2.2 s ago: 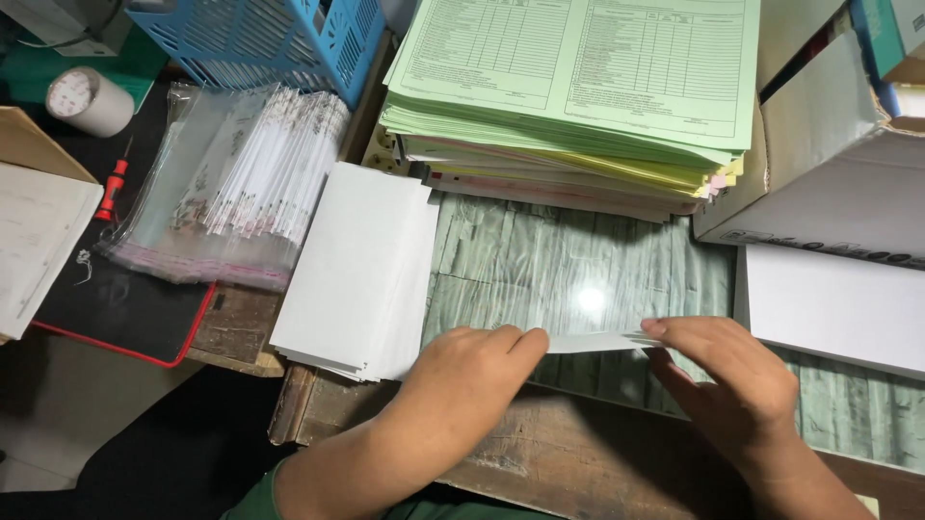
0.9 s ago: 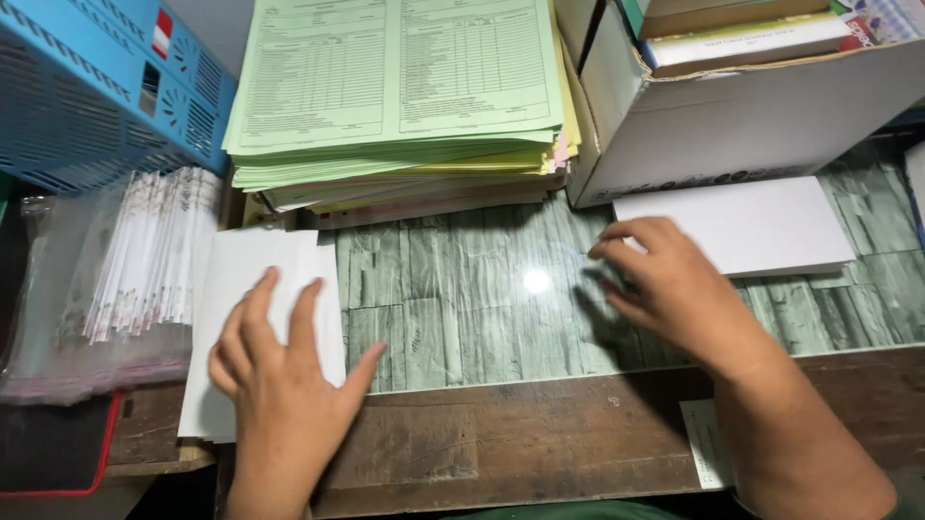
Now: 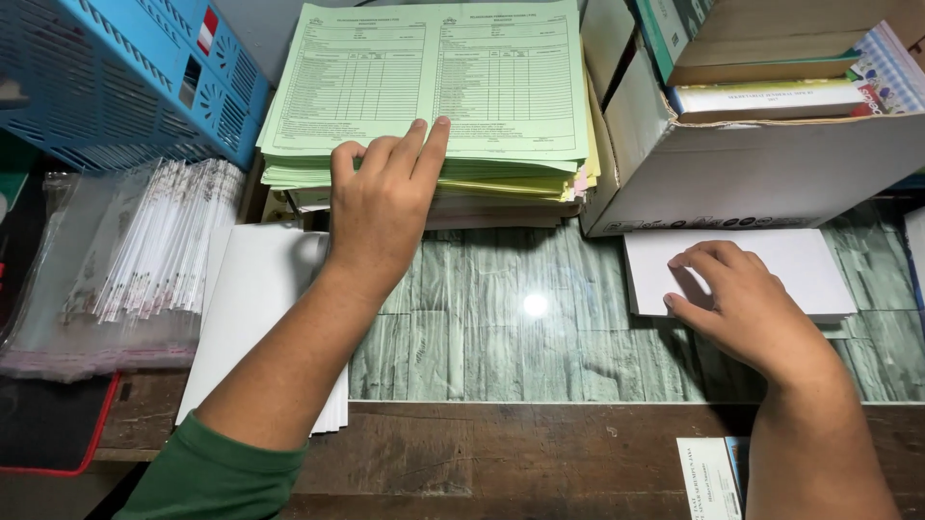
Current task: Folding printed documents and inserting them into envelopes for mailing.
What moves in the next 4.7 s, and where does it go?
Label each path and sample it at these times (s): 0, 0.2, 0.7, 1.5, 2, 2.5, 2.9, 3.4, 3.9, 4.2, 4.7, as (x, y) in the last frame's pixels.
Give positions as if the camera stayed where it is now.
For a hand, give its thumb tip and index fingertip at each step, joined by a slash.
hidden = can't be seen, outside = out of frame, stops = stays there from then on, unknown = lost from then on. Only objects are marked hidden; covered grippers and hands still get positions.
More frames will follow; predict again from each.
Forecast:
green printed form sheet: (431, 79) (431, 79) (427, 76) (428, 78) (436, 82) (459, 209) (621, 372) (484, 307) (537, 350) (506, 335) (482, 328)
left hand: (403, 159)/(441, 121) (418, 155)/(444, 133) (392, 146)/(427, 132) (407, 153)/(432, 146) (446, 155)/(442, 148) (531, 298)/(528, 316) (495, 374)/(500, 350) (408, 392)/(416, 348) (521, 475)/(506, 459) (505, 402)/(508, 338) (507, 389)/(502, 319)
right hand: (669, 299)/(673, 270) (668, 297)/(672, 269) (668, 296)/(673, 271) (668, 296)/(673, 271) (667, 295)/(672, 275) (671, 288)/(678, 253) (628, 331)/(640, 225) (612, 370)/(600, 292) (618, 298)/(644, 229) (620, 310)/(605, 303) (543, 355)/(532, 289)

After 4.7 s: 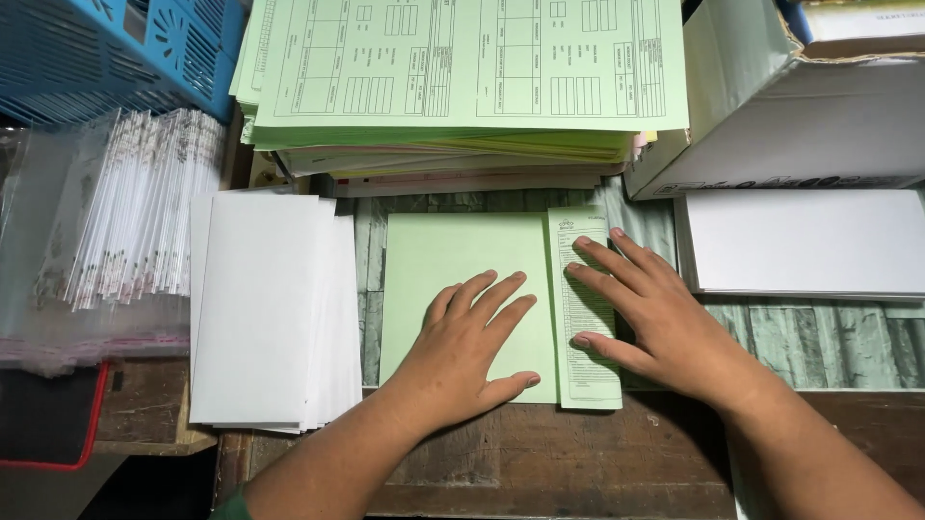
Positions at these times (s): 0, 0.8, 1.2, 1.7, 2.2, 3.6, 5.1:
green printed form sheet: (506, 308) (498, 308) (499, 308) (499, 309) (499, 308) (492, 309) (549, 324)
left hand: (536, 379)/(530, 300) (545, 385)/(540, 299) (546, 386)/(537, 297) (547, 389)/(539, 295) (544, 390)/(539, 299) (545, 393)/(537, 298) (528, 399)/(539, 305)
right hand: (579, 342)/(566, 266) (553, 346)/(547, 270) (551, 350)/(545, 270) (548, 352)/(545, 271) (546, 311)/(570, 237) (555, 433)/(599, 336) (642, 353)/(614, 327)

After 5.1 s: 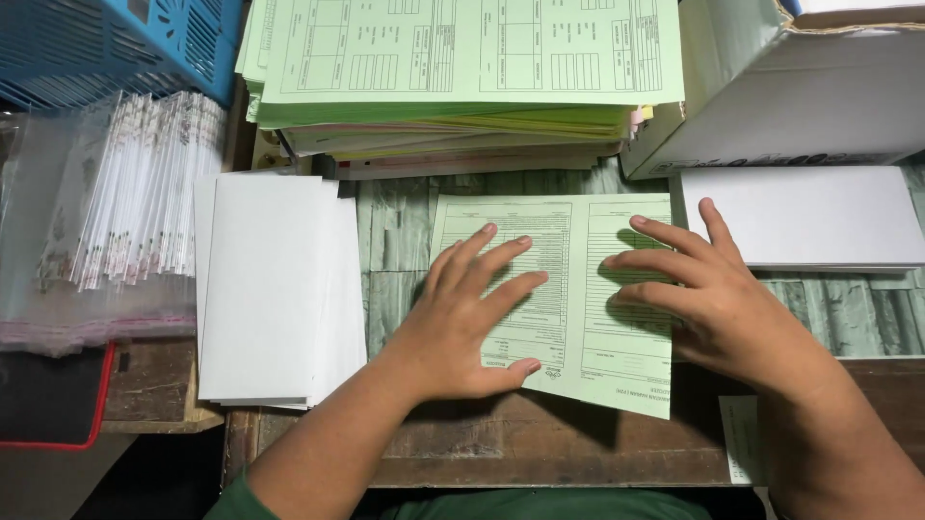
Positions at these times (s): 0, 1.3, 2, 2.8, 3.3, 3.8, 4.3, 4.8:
green printed form sheet: (554, 296) (510, 298) (512, 296) (514, 296) (509, 293) (518, 300) (528, 305) (530, 305)
left hand: (534, 369)/(544, 277) (482, 306)/(493, 240) (525, 346)/(521, 257) (537, 357)/(523, 255) (519, 318)/(507, 250) (520, 316)/(514, 236) (535, 339)/(558, 323) (533, 364)/(579, 342)
right hand: (644, 323)/(617, 298) (560, 325)/(544, 287) (574, 339)/(571, 260) (569, 340)/(566, 250) (576, 324)/(577, 221) (589, 299)/(575, 284) (602, 285)/(599, 264) (622, 272)/(618, 264)

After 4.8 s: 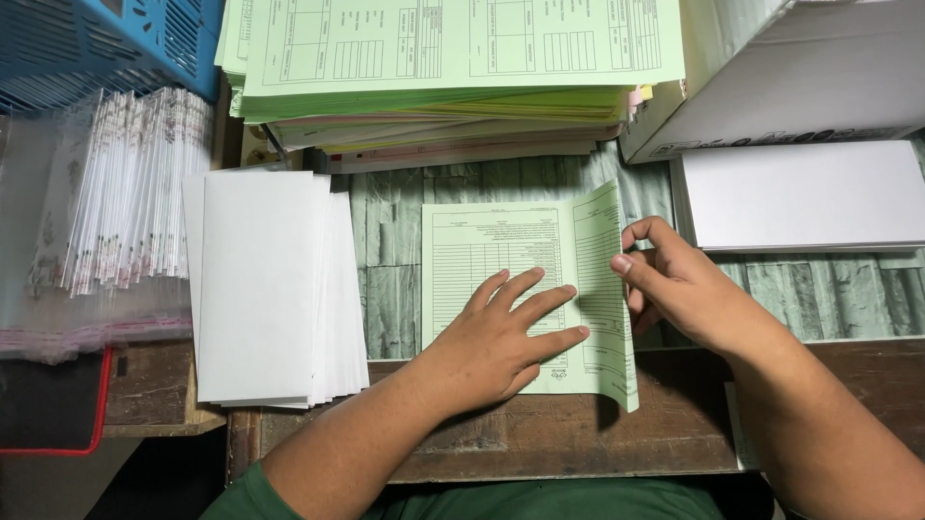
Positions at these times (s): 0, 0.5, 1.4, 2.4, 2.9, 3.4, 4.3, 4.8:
green printed form sheet: (528, 298) (517, 297) (500, 294) stops
left hand: (533, 357)/(578, 334) (527, 349)/(521, 279) (531, 341)/(521, 243) (537, 349)/(518, 246) (537, 350)/(517, 248) (540, 350)/(521, 244) (537, 354)/(518, 251) (538, 353)/(516, 252)
right hand: (621, 261)/(617, 253) (585, 327)/(557, 283) (554, 370)/(536, 284) (558, 372)/(541, 270) (555, 293)/(552, 215) (629, 485)/(586, 397) (548, 318)/(554, 223) (633, 507)/(594, 431)

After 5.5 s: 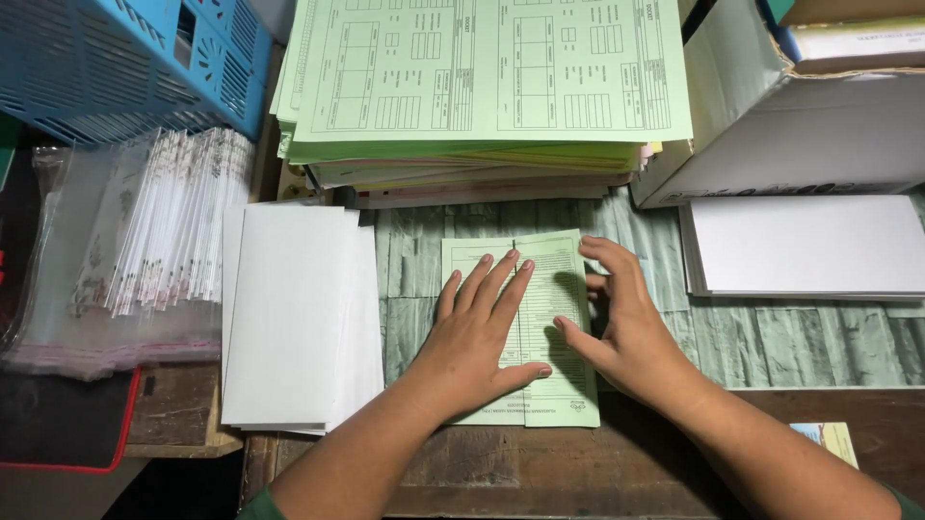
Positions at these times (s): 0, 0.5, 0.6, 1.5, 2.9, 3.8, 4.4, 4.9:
green printed form sheet: (519, 328) (593, 335) (547, 329) (539, 319) (558, 323) (566, 330) stops
left hand: (551, 372)/(529, 265) (467, 278)/(434, 221) (440, 268)/(463, 239) (508, 309)/(488, 258) (549, 366)/(564, 332) (552, 378)/(583, 325) (552, 370)/(569, 307) (554, 377)/(575, 306)
right hand: (559, 319)/(579, 244) (618, 340)/(638, 319) (605, 326)/(621, 332) (577, 329)/(573, 300) (606, 289)/(595, 264) (585, 303)/(575, 279) (586, 308)/(577, 274) (595, 302)/(591, 259)

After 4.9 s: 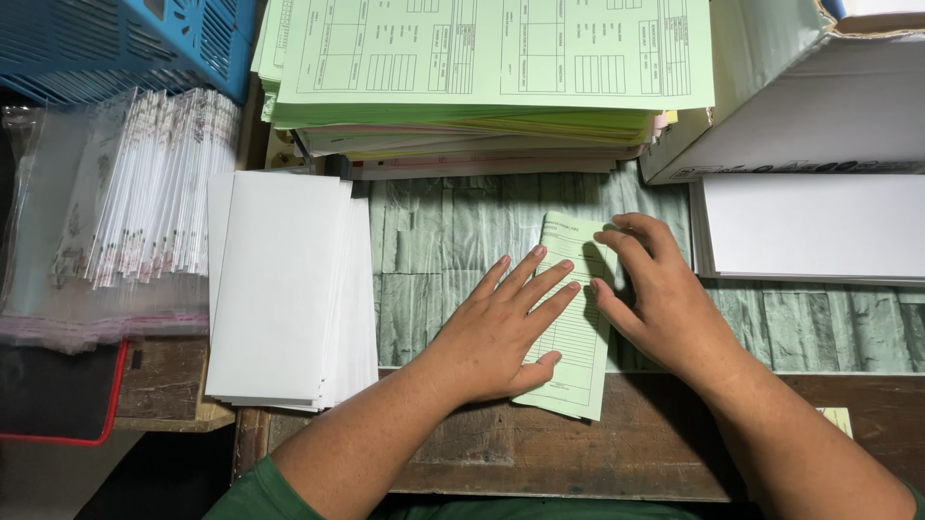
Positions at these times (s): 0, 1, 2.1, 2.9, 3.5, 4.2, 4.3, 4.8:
green printed form sheet: (567, 315) (569, 320) (556, 284) (554, 291) stops
left hand: (553, 358)/(577, 285) (564, 367)/(564, 263) (557, 343)/(516, 227) (519, 353)/(518, 240) (512, 353)/(515, 239) (525, 352)/(514, 245) (527, 352)/(512, 242) (528, 349)/(516, 237)
right hand: (597, 281)/(595, 236) (584, 286)/(565, 247) (590, 280)/(580, 239) (561, 315)/(558, 278) (554, 332)/(532, 275) (560, 335)/(524, 288) (559, 335)/(524, 289) (555, 342)/(520, 292)

